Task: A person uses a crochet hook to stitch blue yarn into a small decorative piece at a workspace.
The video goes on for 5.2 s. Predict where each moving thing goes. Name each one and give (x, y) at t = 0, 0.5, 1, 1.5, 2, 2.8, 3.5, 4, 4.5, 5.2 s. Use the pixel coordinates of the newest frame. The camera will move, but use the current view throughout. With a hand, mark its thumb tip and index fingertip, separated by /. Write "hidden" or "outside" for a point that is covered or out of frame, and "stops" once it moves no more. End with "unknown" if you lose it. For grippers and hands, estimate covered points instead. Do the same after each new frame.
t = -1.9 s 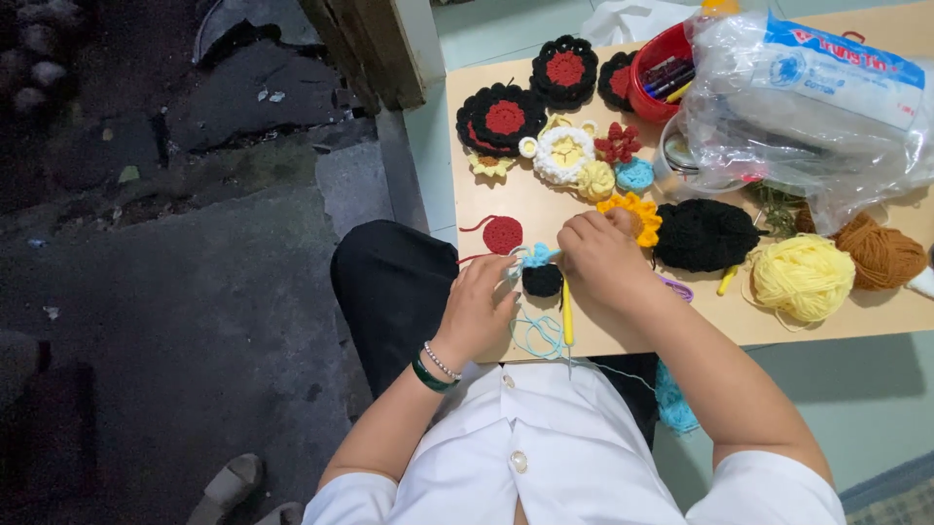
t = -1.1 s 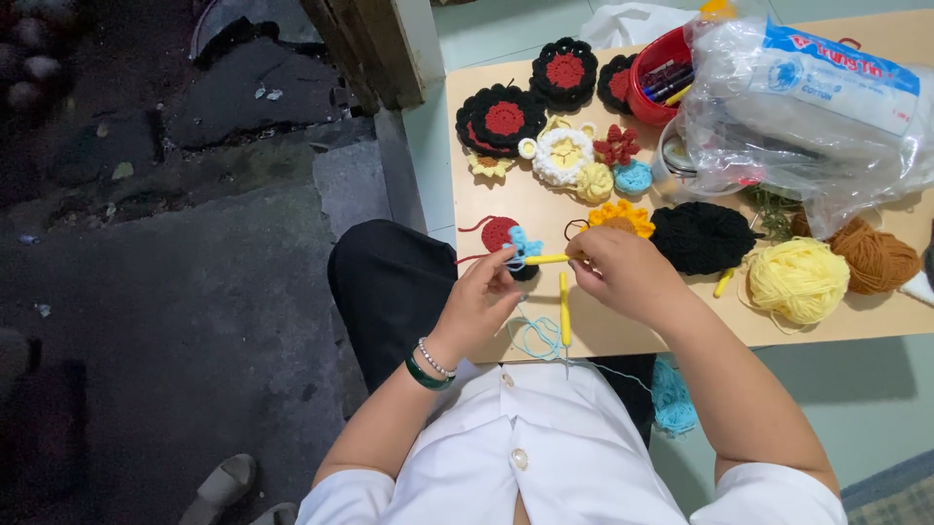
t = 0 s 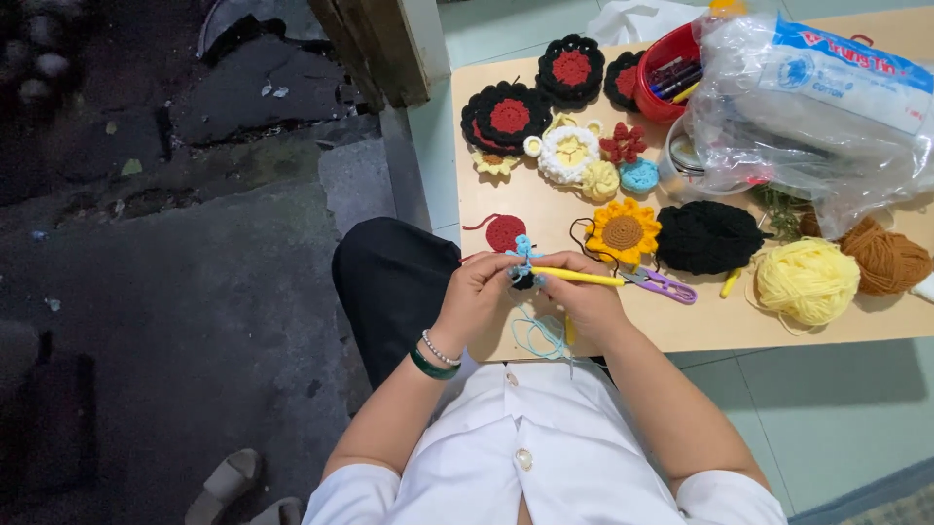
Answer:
yellow crochet hook: (571, 274) (567, 286) (567, 303) (621, 322) (620, 328) (630, 344) (623, 330) (622, 338) (624, 319) (637, 310)
black and blue crochet piece: (522, 267) (524, 259) (530, 264) (571, 290) (556, 299) (579, 308) (563, 318) (563, 322) (563, 319) (565, 330)
left hand: (511, 270)/(524, 257) (501, 271)/(502, 256) (497, 287)/(520, 282) (523, 320)/(545, 327) (576, 330)/(561, 253) (572, 317)/(546, 228) (573, 327)/(537, 230) (583, 352)/(547, 227) (568, 325)/(537, 240) (567, 330)/(535, 228)
right hand: (538, 279)/(534, 260) (536, 273)/(536, 261) (537, 280)/(534, 274) (583, 293)/(585, 286) (588, 303)/(597, 296) (599, 303)/(606, 300) (588, 302)/(592, 302) (571, 301)/(578, 310) (593, 306)/(600, 299) (599, 305)/(609, 298)

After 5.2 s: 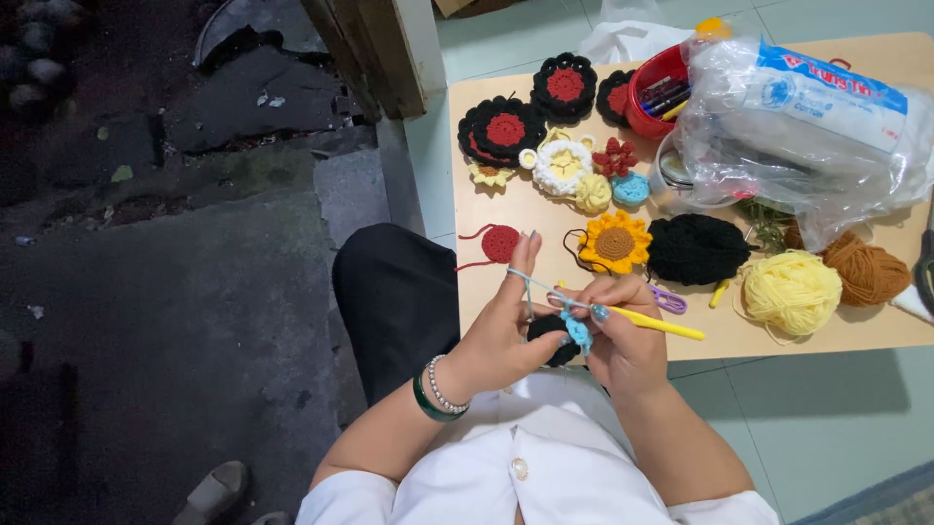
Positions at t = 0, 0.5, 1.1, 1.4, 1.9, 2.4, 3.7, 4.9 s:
yellow crochet hook: (629, 316) (613, 335) (651, 281) (601, 314) (628, 347) (610, 343) (631, 329) (628, 301)
black and blue crochet piece: (559, 335) (562, 323) (591, 298) (549, 334) (578, 324) (565, 310) (543, 328) (559, 325)
left hand: (561, 336)/(530, 235) (560, 330)/(549, 239) (445, 255)/(515, 257) (459, 333)/(532, 237) (576, 367)/(557, 325) (575, 332)/(562, 249) (543, 333)/(547, 255) (554, 323)/(550, 253)
right hand: (593, 312)/(601, 304) (574, 299)/(591, 308) (585, 271)/(598, 262) (541, 309)/(544, 296) (585, 317)/(597, 314) (579, 309)/(596, 308) (591, 316)/(596, 310) (609, 288)/(613, 285)

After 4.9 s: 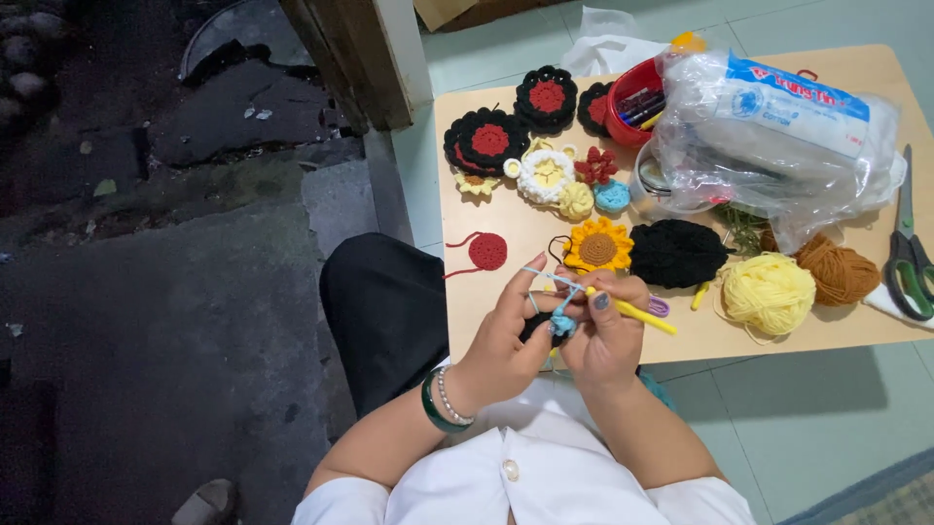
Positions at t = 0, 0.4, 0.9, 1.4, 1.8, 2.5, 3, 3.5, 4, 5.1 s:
yellow crochet hook: (616, 303) (633, 287) (632, 300) (573, 377) (580, 393) (590, 400) (623, 404) (624, 336) (616, 329) (631, 315)
black and blue crochet piece: (549, 328) (533, 345) (533, 338) (544, 334) (536, 348) (552, 361) (547, 340) (549, 341) (548, 339) (540, 363)
left hand: (544, 327)/(539, 258) (532, 354)/(558, 274) (526, 344)/(549, 265) (541, 344)/(546, 266) (534, 357)/(566, 296) (547, 365)/(581, 298) (536, 340)/(564, 276) (542, 342)/(573, 287) (541, 346)/(568, 279) (535, 366)/(584, 300)
right hand: (597, 292)/(600, 289) (596, 309)/(596, 301) (585, 317)/(584, 317) (552, 336)/(554, 339) (550, 350)/(546, 369) (573, 381)/(576, 384) (594, 373)/(590, 373) (616, 331)/(594, 332) (616, 325)/(583, 318) (630, 309)/(613, 320)

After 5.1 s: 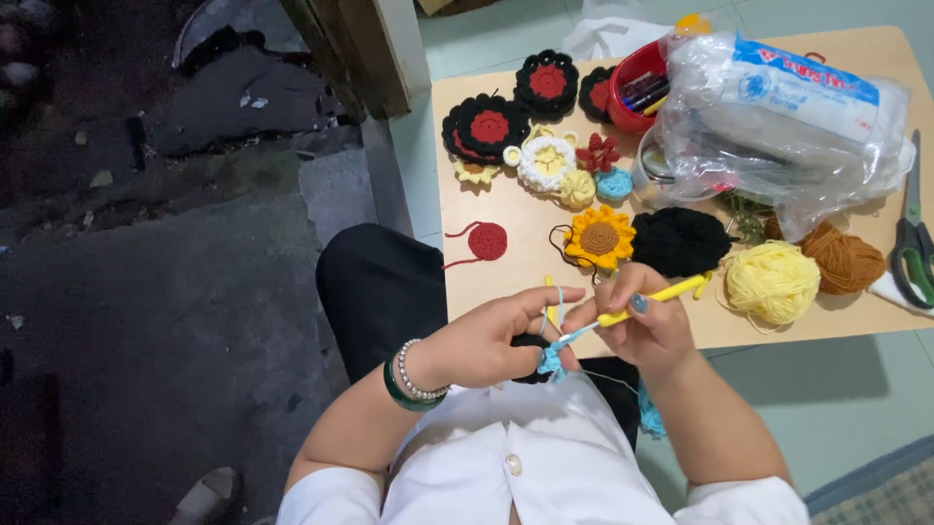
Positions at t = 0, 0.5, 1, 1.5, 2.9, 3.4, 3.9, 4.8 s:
yellow crochet hook: (632, 309) (643, 305) (636, 348) (577, 355) (621, 362) (634, 320) (640, 300) (581, 368)
black and blue crochet piece: (539, 359) (541, 360) (541, 345) (552, 336) (557, 332) (558, 345) (539, 363) (551, 345)
left hand: (534, 361)/(583, 294) (531, 360)/(580, 301) (536, 347)/(569, 281) (555, 338)/(567, 265) (550, 336)/(573, 263) (555, 336)/(586, 268) (534, 358)/(593, 305) (550, 349)/(563, 275)
right hand: (631, 303)/(613, 314) (629, 311)/(605, 321) (611, 345)/(593, 343) (563, 343)/(563, 337) (612, 347)/(596, 336) (639, 312)/(620, 314) (630, 298)/(615, 305) (564, 345)/(561, 340)

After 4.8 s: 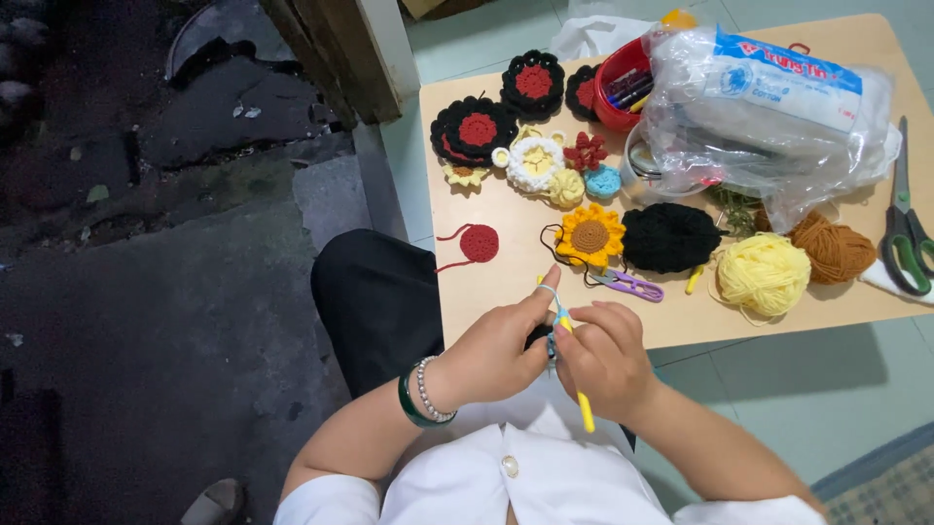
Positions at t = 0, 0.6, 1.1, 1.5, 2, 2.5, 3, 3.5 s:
yellow crochet hook: (575, 365) (606, 372) (620, 329) (605, 309) (590, 310) (582, 309) (620, 346) (602, 338)
black and blue crochet piece: (544, 343) (532, 321) (543, 325) (539, 325) (536, 321) (539, 304) (528, 343) (538, 342)
left hand: (543, 347)/(555, 272) (524, 326)/(561, 283) (543, 326)/(580, 288) (542, 301)/(556, 264) (545, 310)/(543, 261) (542, 296)/(526, 242) (541, 328)/(540, 260) (553, 331)/(548, 256)
right hand: (557, 343)/(554, 337) (574, 372)/(580, 370) (623, 322)/(608, 321) (609, 300)/(594, 297) (593, 302)/(579, 298) (593, 304)/(578, 295) (614, 348)/(598, 343) (606, 334)/(590, 324)

